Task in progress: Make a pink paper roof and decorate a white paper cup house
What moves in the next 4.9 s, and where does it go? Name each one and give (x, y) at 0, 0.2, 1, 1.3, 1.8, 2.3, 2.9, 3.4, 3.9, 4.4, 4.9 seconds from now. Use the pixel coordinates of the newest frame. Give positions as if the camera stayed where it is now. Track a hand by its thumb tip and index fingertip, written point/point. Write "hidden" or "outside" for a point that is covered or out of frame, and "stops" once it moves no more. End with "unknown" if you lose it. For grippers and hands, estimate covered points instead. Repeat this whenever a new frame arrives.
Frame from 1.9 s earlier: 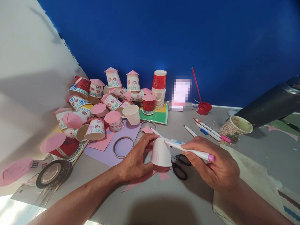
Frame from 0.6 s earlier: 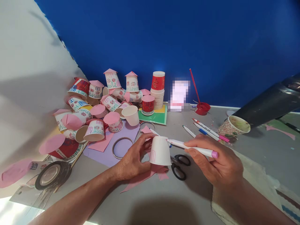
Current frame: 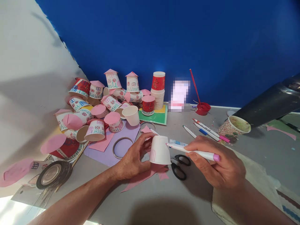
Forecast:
white paper cup with pink drawings: (160, 151) (160, 150) (161, 153) (161, 152) (162, 152) (162, 154) stops
white marker with light pink end: (193, 151) (194, 152) (192, 155) (195, 152) (196, 151) (195, 154) (193, 156) (198, 153) (200, 151) (197, 152) (196, 155)
left hand: (159, 166)/(158, 138) (158, 165)/(159, 138) (159, 167)/(160, 140) (159, 167)/(160, 139) (161, 167)/(160, 140) (158, 167)/(161, 140) (157, 168)/(162, 142) stops
right hand: (192, 151)/(187, 151) (192, 152)/(187, 152) (189, 154)/(184, 155) (193, 151)/(188, 152) (194, 150)/(189, 150) (193, 153)/(188, 152) (191, 154)/(185, 156) (196, 149)/(191, 153) (197, 148)/(193, 150) (194, 149)/(189, 152) (194, 150)/(189, 157)

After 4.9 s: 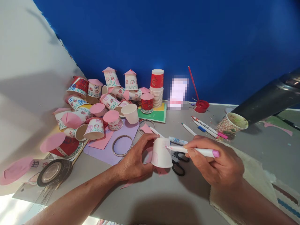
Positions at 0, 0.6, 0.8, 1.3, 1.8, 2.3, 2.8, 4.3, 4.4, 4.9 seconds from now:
white paper cup with pink drawings: (162, 153) (162, 152) (162, 151) (162, 148) (171, 148) (172, 142) (173, 163) (157, 152) stops
white marker with light pink end: (193, 151) (197, 148) (203, 138) (184, 132) (193, 133) (191, 128) (182, 141) (182, 167) stops
left hand: (157, 166)/(161, 140) (158, 165)/(160, 139) (156, 165)/(159, 139) (161, 165)/(157, 138) (160, 165)/(158, 140) (161, 166)/(157, 135) (157, 170)/(166, 140) (158, 168)/(160, 139) stops
right hand: (191, 146)/(187, 152) (195, 145)/(190, 147) (198, 141)/(194, 136) (172, 153)/(177, 133) (187, 137)/(186, 133) (182, 134)/(186, 128) (174, 146)/(175, 140) (174, 164)/(168, 165) stops

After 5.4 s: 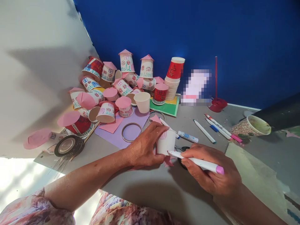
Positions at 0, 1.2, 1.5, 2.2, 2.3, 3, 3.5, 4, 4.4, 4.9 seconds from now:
white marker with light pink end: (196, 161) (197, 160) (197, 157) (204, 158) (204, 158) (208, 158) (207, 158) (207, 163) (207, 164) (198, 169)
left hand: (166, 156)/(172, 130) (167, 157)/(171, 131) (168, 158)/(172, 132) (168, 159)/(170, 132) (169, 160)/(170, 132) (170, 161)/(170, 131) (170, 160)/(171, 131) (169, 158)/(170, 130) stops
right hand: (185, 157)/(183, 158) (186, 156)/(184, 158) (186, 152)/(183, 154) (193, 151)/(191, 156) (193, 150)/(190, 156) (196, 151)/(191, 156) (196, 151)/(192, 156) (194, 155)/(192, 162) (192, 156)/(191, 163) (187, 160)/(185, 169)

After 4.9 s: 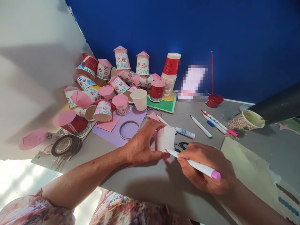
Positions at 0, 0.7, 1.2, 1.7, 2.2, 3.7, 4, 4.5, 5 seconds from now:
white marker with light pink end: (193, 163) (203, 156) (192, 160) (198, 156) (204, 150) (200, 150) (198, 151) (195, 153) (215, 136)
right hand: (182, 154)/(181, 163) (190, 149)/(188, 156) (182, 152)/(184, 165) (186, 148)/(185, 155) (191, 143)/(189, 149) (189, 142)/(188, 150) (187, 145)/(186, 151) (183, 146)/(184, 153) (203, 132)/(197, 132)

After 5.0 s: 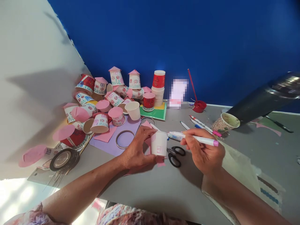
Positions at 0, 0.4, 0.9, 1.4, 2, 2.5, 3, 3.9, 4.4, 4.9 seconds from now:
white paper cup with pink drawings: (159, 144) (160, 151) (161, 144) (161, 133) (150, 132) (146, 134) (151, 130) hidden hidden (151, 129)
white marker with light pink end: (194, 138) (184, 133) (182, 134) (180, 137) (176, 131) (179, 126) (182, 130) stops
white marker with green end: (185, 126) (185, 126) (185, 126) (185, 126) (185, 126) (185, 126) (189, 120) (242, 106) (244, 107) (251, 106)
left hand: (159, 156)/(159, 133) (155, 159)/(159, 129) (155, 145)/(154, 127) (160, 152)/(152, 126) (151, 134)/(145, 124) (141, 122)/(144, 125) (153, 137)/(145, 121) unknown
right hand: (187, 136)/(182, 136) (177, 135)/(175, 130) (173, 138)/(175, 133) (170, 139)/(173, 135) (170, 138)/(169, 130) (185, 131)/(181, 133) (193, 128)/(194, 131) (236, 106)/(235, 112) (239, 106)/(239, 113) (249, 104)/(250, 111)

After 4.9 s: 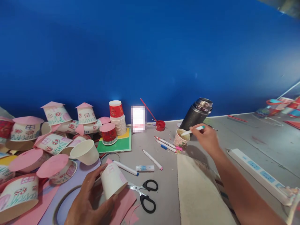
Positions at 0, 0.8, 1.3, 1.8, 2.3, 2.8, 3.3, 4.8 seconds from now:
white paper cup with pink drawings: (113, 180) (116, 180) (119, 192) (120, 196) (126, 194) (127, 204) (123, 197) (127, 198)
white marker with green end: (192, 131) (206, 129) (146, 200) (142, 218) (137, 188) (133, 191) (142, 217) (146, 212)
left hand: (120, 186)/(107, 167) (120, 190)/(108, 166) (130, 210)/(118, 174) (132, 214)/(121, 178) outside/(119, 182) outside/(124, 179) (132, 221)/(122, 178) (133, 222)/(123, 182)
right hand: (192, 126)/(194, 130) (202, 123)/(207, 129) (153, 183)/(155, 182) (150, 202)/(147, 202) (145, 208)/(146, 169) outside/(139, 173) (153, 207)/(147, 205) (155, 202)/(152, 207)

